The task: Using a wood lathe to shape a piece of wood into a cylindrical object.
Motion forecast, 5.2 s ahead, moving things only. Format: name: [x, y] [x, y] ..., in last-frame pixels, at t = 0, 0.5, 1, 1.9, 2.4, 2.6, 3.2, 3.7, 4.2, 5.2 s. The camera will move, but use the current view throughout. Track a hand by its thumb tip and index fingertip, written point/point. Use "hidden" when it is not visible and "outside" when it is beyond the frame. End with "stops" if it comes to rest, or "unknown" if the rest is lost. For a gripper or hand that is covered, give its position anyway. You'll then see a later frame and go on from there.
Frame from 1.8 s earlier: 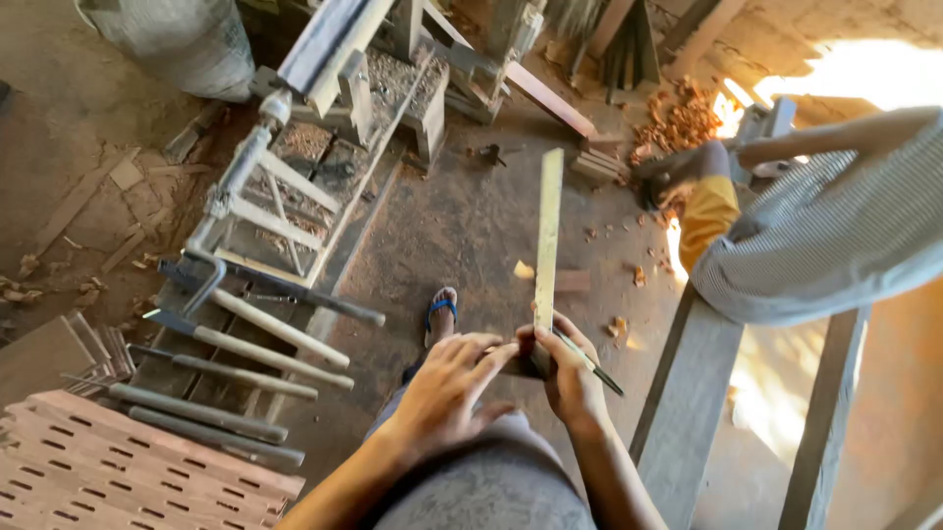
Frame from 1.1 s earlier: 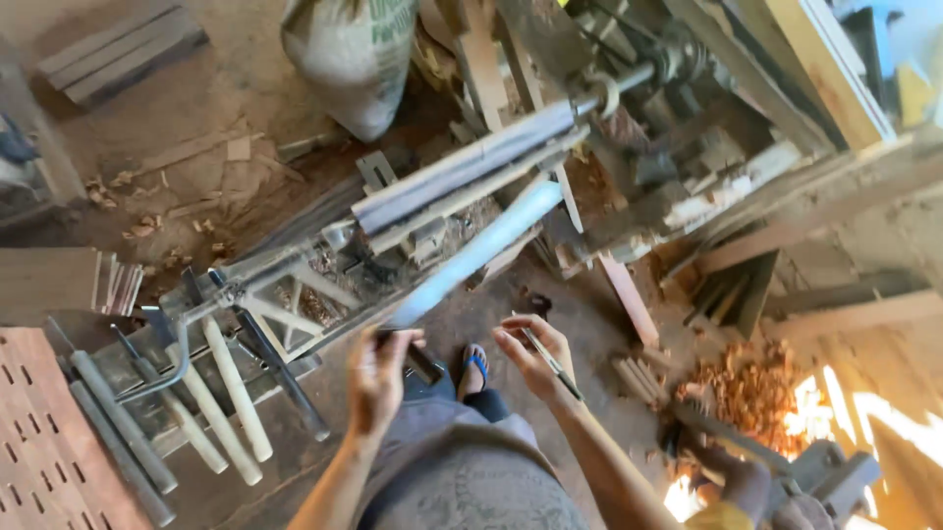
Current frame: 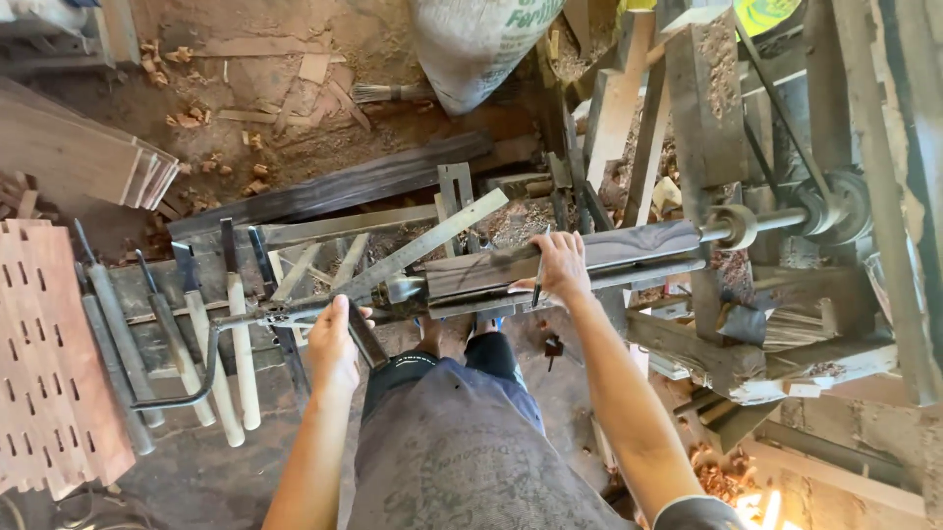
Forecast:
metal try square with black handle: [398, 262] [459, 268] [465, 245] [443, 274] [452, 247] [450, 233] [437, 250] [470, 285] [479, 274] [509, 276]
slim pen: [538, 283] [539, 296] [560, 245] [576, 259] [585, 267] [552, 291] [500, 236] [534, 313] [556, 292] [571, 333]
left hand: [338, 304]/[353, 306] [388, 290]/[391, 277] [389, 279]/[399, 272] [377, 316]/[385, 305] [384, 286]/[392, 281] [378, 280]/[387, 273] [365, 297]/[375, 290] [416, 283]/[425, 280] [434, 276]/[427, 271] [450, 280]/[444, 275]
right hand: [513, 287]/[532, 241] [517, 284]/[542, 251] [534, 234]/[560, 222] [573, 227]/[574, 234] [568, 235]/[582, 220] [520, 273]/[541, 242] [500, 229]/[525, 226] [504, 281]/[511, 253] [516, 280]/[523, 268] [556, 306]/[571, 280]

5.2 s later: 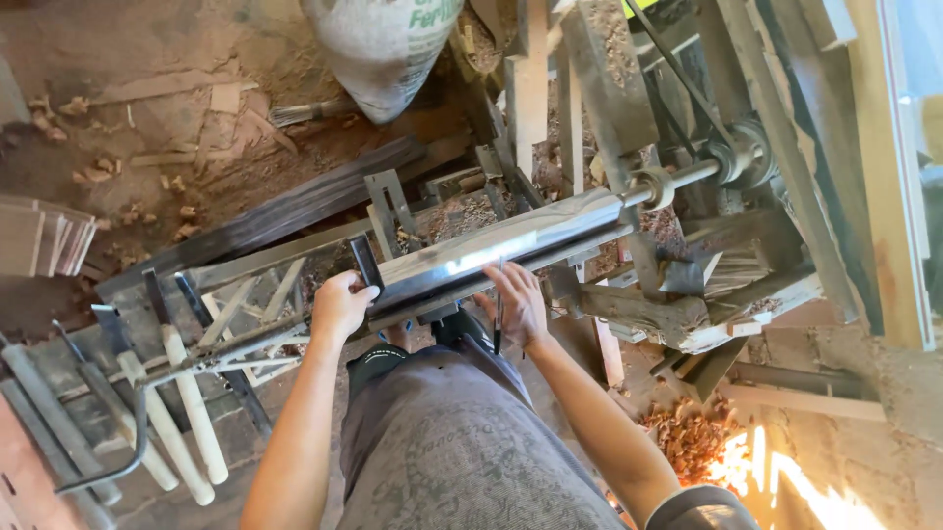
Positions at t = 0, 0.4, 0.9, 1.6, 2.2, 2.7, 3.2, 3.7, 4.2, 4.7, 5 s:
metal try square with black handle: [435, 275] [420, 285] [396, 282] [413, 279] [420, 280] [422, 275] [423, 275] [422, 274] [425, 276] [466, 306] [480, 323]
slim pen: [498, 321] [494, 289] [460, 236] [480, 248] [594, 266] [576, 256] [574, 254] [571, 252] [572, 251] [555, 303] [571, 324]
left hand: [374, 291]/[368, 287] [367, 293]/[355, 289] [347, 277]/[337, 277] [362, 283]/[349, 283] [367, 281]/[358, 281] [366, 280]/[356, 282] [367, 282]/[354, 281] [368, 281]/[354, 280] [366, 282]/[357, 283] [411, 317]/[411, 311] [433, 323]/[439, 327]
right hand: [479, 297]/[488, 269] [467, 263]/[487, 234] [443, 231]/[474, 236] [450, 235]/[477, 237] [562, 243]/[564, 235] [552, 243]/[551, 236] [550, 240]/[549, 232] [549, 240]/[552, 230] [550, 239]/[552, 229] [537, 303]/[540, 285] [557, 318]/[551, 304]

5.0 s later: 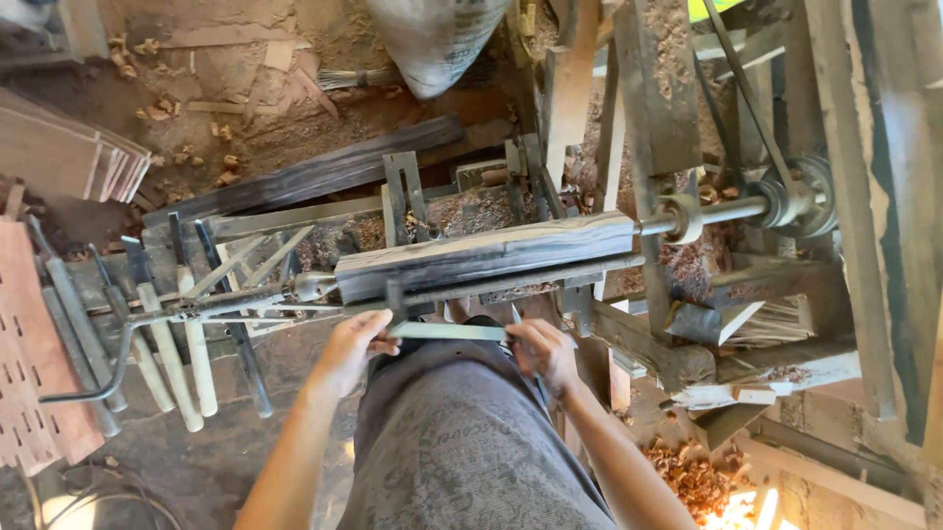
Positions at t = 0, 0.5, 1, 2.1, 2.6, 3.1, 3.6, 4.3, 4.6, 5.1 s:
metal try square with black handle: [435, 331] [609, 281] [597, 303] [513, 279] [522, 275] [522, 274] [523, 275] [525, 277] [523, 274] [505, 220]
slim pen: [529, 353] [627, 387] [621, 402] [554, 349] [582, 322] [564, 269] [561, 265] [563, 273] [569, 287] [618, 333]
left hand: [387, 321]/[396, 326] [513, 310]/[484, 253] [535, 310]/[492, 258] [484, 248]/[473, 221] [482, 246]/[484, 212] [481, 244]/[484, 211] [481, 244]/[484, 211] [482, 244]/[486, 212] [482, 243]/[485, 212] [430, 211]/[417, 204]
right hand: [517, 343]/[511, 328] [604, 345]/[604, 345] [598, 360]/[600, 361] [527, 329]/[518, 341] [569, 298]/[567, 298] [551, 257]/[551, 243] [547, 256]/[547, 242] [544, 262]/[544, 247] [549, 281]/[549, 268] [603, 310]/[609, 293]

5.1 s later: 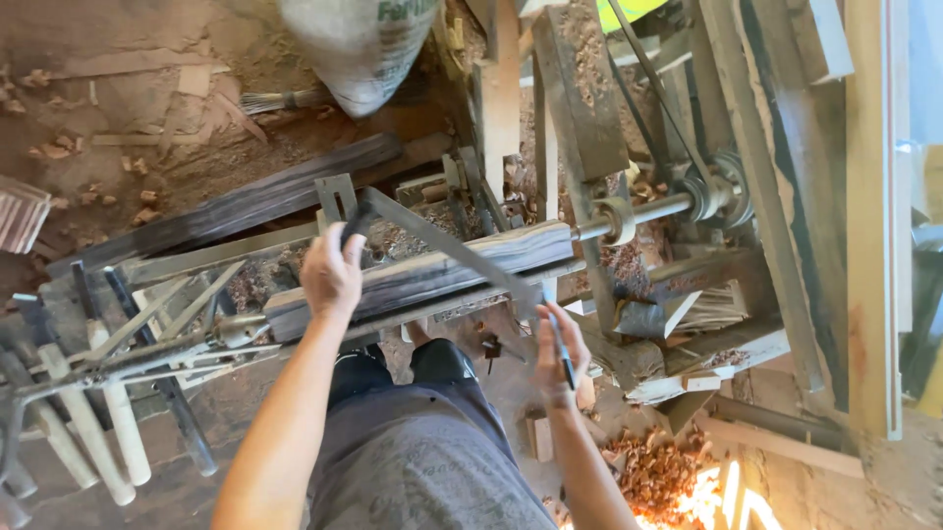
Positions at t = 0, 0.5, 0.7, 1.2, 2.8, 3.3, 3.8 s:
metal try square with black handle: [435, 238] [92, 362] [250, 430] [361, 447] hidden hidden hidden
slim pen: [558, 342] [521, 344] [468, 382] [426, 471] hidden hidden hidden
left hand: [355, 236]/[342, 229] [148, 416]/[180, 418] [227, 484]/[241, 488] [299, 448]/[289, 443] unknown
right hand: [542, 320]/[545, 302] [509, 336]/[508, 345] [462, 375]/[462, 377] [419, 494]/[433, 481] [596, 382]/[588, 380] [605, 391]/[597, 384] [606, 389]/[592, 377]

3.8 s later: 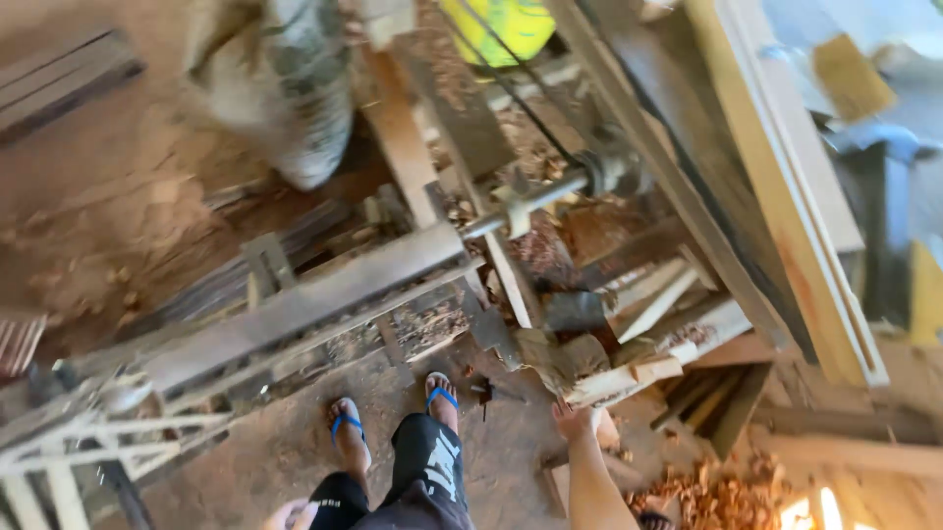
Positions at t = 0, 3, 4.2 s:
long wooden-handled turning gouge: hidden outside [319, 500]
left hand: [316, 513]/[309, 504] outside [226, 408]/[256, 424]
right hand: [590, 394]/[574, 385] [172, 482]/[169, 465] outside

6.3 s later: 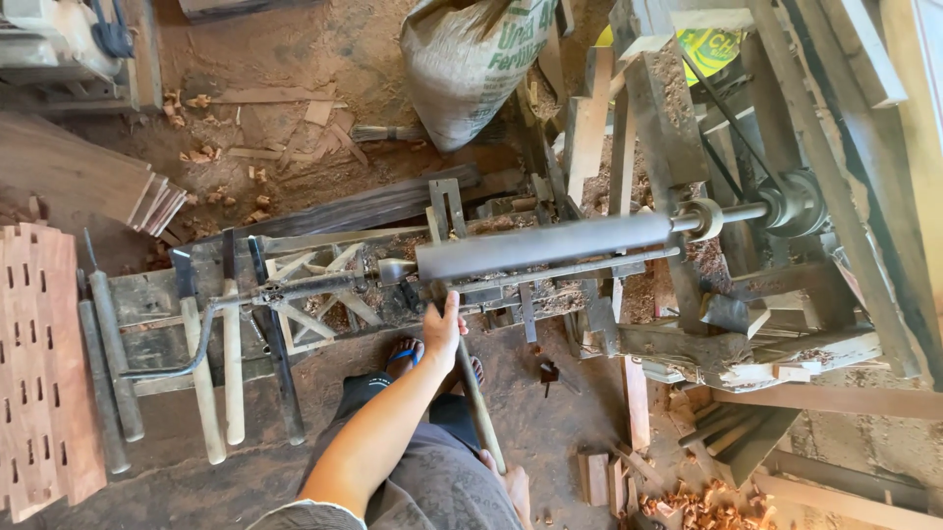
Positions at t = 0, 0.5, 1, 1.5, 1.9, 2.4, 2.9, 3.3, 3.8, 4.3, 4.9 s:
long wooden-handled turning gouge: [474, 395] [476, 392] [480, 389] [483, 384] [487, 387] [488, 392] [497, 386] [500, 385] [499, 385] [488, 385] [472, 389]
left hand: [450, 292]/[452, 305] [452, 292]/[454, 304] [464, 291]/[463, 303] [467, 290]/[466, 299] [476, 290]/[477, 300] [477, 296]/[477, 306] [484, 292]/[484, 302] [491, 288]/[492, 298] [492, 288]/[491, 297] [479, 291]/[480, 302] [462, 295]/[464, 305]

